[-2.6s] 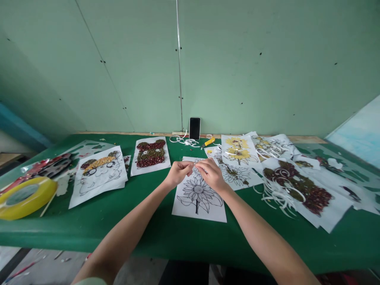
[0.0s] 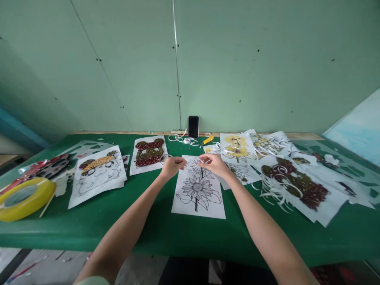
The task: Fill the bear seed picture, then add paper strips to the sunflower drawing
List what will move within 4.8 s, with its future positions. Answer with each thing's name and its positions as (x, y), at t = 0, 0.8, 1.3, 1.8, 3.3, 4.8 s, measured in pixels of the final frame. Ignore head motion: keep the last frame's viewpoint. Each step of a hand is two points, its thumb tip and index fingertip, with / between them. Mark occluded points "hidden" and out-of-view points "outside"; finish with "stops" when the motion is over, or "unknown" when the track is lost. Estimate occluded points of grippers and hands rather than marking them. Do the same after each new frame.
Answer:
left hand: (186, 163)/(186, 164) (186, 162)/(185, 165) (190, 161)/(187, 161) (188, 165)/(186, 164) (196, 152)/(194, 161) (189, 162)/(191, 162)
right hand: (198, 164)/(198, 159) (203, 157)/(203, 159) (205, 156)/(207, 160) (206, 158)/(208, 162) (202, 155)/(205, 159) (206, 161)/(208, 166)

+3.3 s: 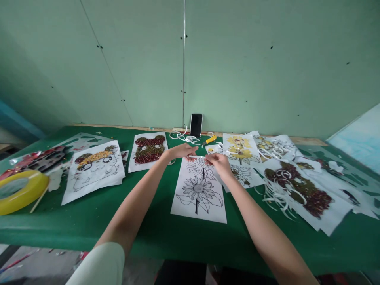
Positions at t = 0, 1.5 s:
left hand: (199, 152)/(196, 161) (191, 162)/(193, 162)
right hand: (205, 155)/(207, 159) (208, 162)/(210, 166)

